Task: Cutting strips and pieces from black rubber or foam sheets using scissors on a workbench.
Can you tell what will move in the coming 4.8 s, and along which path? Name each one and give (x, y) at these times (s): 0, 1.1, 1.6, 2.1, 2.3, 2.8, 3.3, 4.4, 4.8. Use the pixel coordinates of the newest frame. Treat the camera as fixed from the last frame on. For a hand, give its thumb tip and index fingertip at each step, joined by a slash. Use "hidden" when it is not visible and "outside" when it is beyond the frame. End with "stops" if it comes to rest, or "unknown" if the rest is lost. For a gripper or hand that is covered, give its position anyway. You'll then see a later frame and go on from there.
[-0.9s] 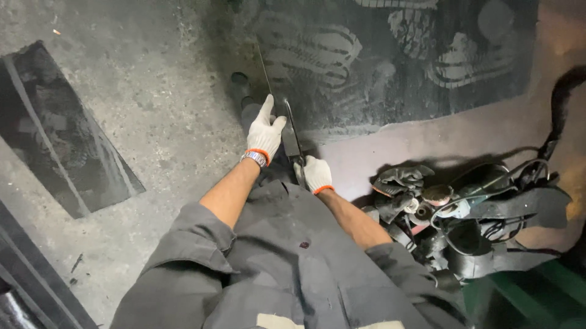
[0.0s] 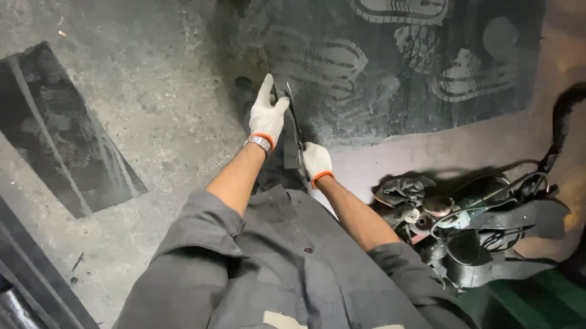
black-handled metal scissors: (297, 131) (289, 105) (287, 104) (286, 82) (286, 87) (283, 85) (280, 63) (273, 29) (268, 25)
long narrow black rubber strip: (282, 102) (275, 87) (273, 86) (272, 70) (274, 72) (268, 71) (268, 62) (257, 34) (253, 26)
left hand: (285, 100)/(269, 77) (273, 72)/(258, 52) (269, 68)/(258, 48) (272, 61)/(261, 47) (272, 46)/(256, 28) (267, 47)/(253, 27) (269, 40)/(255, 24) (255, 5)/outside outside
right hand: (294, 146)/(303, 151) (288, 122)/(296, 132) (286, 124)/(297, 131) (285, 100)/(294, 110) (285, 105)/(296, 114) (283, 109)/(294, 117) (278, 82)/(289, 90) (270, 55)/(280, 67) (265, 54)/(279, 63)

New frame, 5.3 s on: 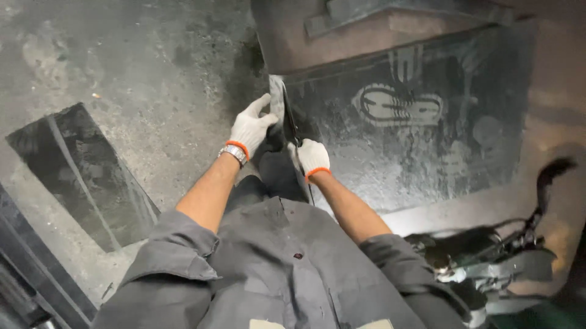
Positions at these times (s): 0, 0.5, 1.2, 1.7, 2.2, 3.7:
black-handled metal scissors: (293, 130) (290, 117) hidden hidden (326, 119) (326, 119)
long narrow black rubber strip: (276, 133) (277, 135) (290, 77) outside (359, 19) outside
left hand: (276, 120)/(270, 99) (275, 123)/(270, 106) (247, 92)/(258, 76) (245, 18)/(249, 14) (274, 11)/(276, 7) outside
right hand: (292, 146)/(302, 151) (286, 130)/(298, 136) (297, 87)/(298, 77) (350, 9)/(363, 10) (458, 16)/(454, 38) outside/(332, 35)

